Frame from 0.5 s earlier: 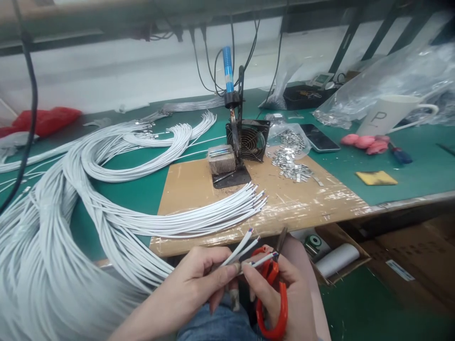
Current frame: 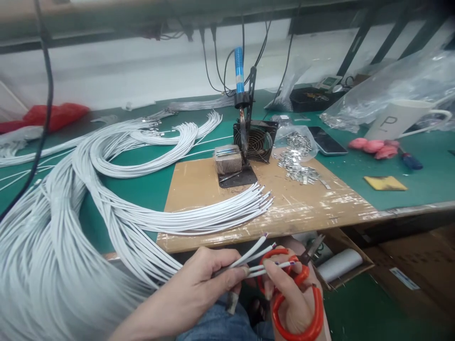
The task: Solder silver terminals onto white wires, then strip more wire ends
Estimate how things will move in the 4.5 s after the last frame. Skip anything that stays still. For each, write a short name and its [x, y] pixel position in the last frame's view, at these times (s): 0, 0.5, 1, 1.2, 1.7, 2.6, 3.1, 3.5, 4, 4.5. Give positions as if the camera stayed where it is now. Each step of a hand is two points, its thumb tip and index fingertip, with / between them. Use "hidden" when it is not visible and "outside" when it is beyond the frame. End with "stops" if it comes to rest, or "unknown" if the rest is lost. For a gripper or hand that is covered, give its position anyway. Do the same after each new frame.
red-handled scissors: [296, 280] [303, 281] [298, 290] [311, 288] [336, 292] [318, 289] [305, 308] [335, 308] [309, 309] [317, 297]
small bunch of white wires: [240, 265] [241, 266] [250, 267] [247, 269] [244, 270] [243, 273] [238, 280] [238, 282] [237, 279] [237, 277]
left hand: [255, 268]/[250, 299] [259, 267]/[253, 287] [268, 269]/[257, 292] [268, 270]/[253, 290] [262, 271]/[255, 292] [262, 274]/[261, 283] [263, 289]/[260, 314] [263, 287]/[260, 322] [260, 283]/[254, 324] [264, 278]/[259, 309]
right hand: [267, 255]/[270, 273] [269, 252]/[269, 263] [263, 264]/[266, 280] [269, 265]/[275, 290] [304, 261]/[308, 295] [292, 278]/[293, 272] [271, 288]/[265, 281] [302, 283]/[293, 283] [270, 285]/[269, 298] [284, 269]/[277, 279]

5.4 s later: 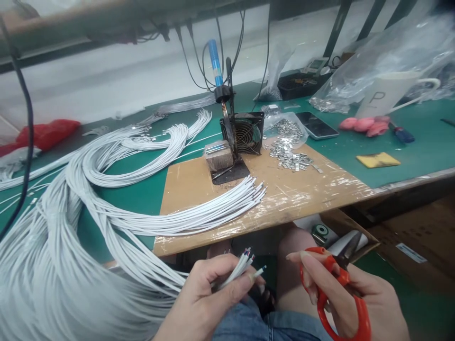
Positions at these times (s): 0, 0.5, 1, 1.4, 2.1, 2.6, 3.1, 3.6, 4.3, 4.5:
red-handled scissors: [338, 279] [323, 285] [304, 295] [308, 300] [306, 294] [334, 285] [311, 288] [307, 295] [314, 290] [334, 285]
small bunch of white wires: [236, 272] [243, 271] [246, 282] [240, 283] [241, 277] [239, 273] [239, 271] [239, 277] [243, 269] [243, 268]
left hand: [257, 273]/[265, 287] [256, 270]/[260, 283] [267, 282]/[265, 300] [266, 281]/[252, 310] [264, 278]/[256, 310] [260, 270]/[257, 297] [265, 274]/[257, 297] [264, 278]/[251, 296] [255, 261]/[257, 274] [260, 263]/[254, 279]
right hand: [299, 262]/[298, 264] [283, 274]/[282, 269] [267, 279]/[266, 282] [268, 277]/[272, 295] [264, 281]/[265, 284] [293, 257]/[301, 280] [270, 268]/[266, 272] [266, 274]/[263, 274] [278, 275]/[276, 274] [294, 272]/[290, 262]

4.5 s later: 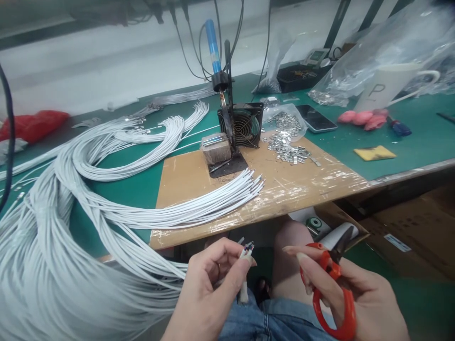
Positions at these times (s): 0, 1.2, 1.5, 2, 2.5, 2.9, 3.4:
red-handled scissors: [329, 274] [297, 306] [298, 307] [295, 306] [311, 288] [311, 281] [322, 265]
small bunch of white wires: [240, 260] [236, 280] [238, 280] [238, 279] [245, 270] [243, 267] [242, 273]
left hand: [257, 254]/[252, 269] [262, 275]/[265, 287] [261, 277]/[265, 287] [262, 273]/[264, 286] [259, 259]/[271, 270] [251, 256]/[249, 273] [263, 263]/[259, 279]
right hand: [290, 263]/[286, 253] [274, 297]/[305, 319] [285, 308]/[316, 324] [283, 305]/[315, 323] [283, 270]/[321, 299] [276, 264]/[277, 275] [281, 242]/[289, 263]

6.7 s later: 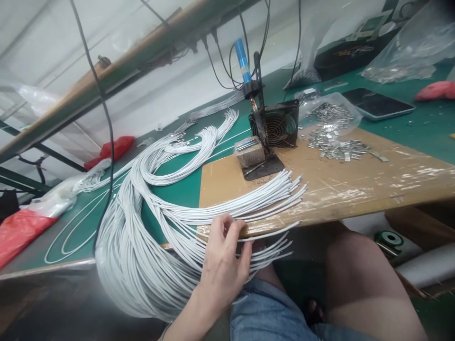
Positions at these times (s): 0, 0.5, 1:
few white wires: [257, 254] [294, 276] [276, 259]
left hand: [244, 237]/[248, 224] [313, 278]/[314, 290] [299, 249]/[293, 264]

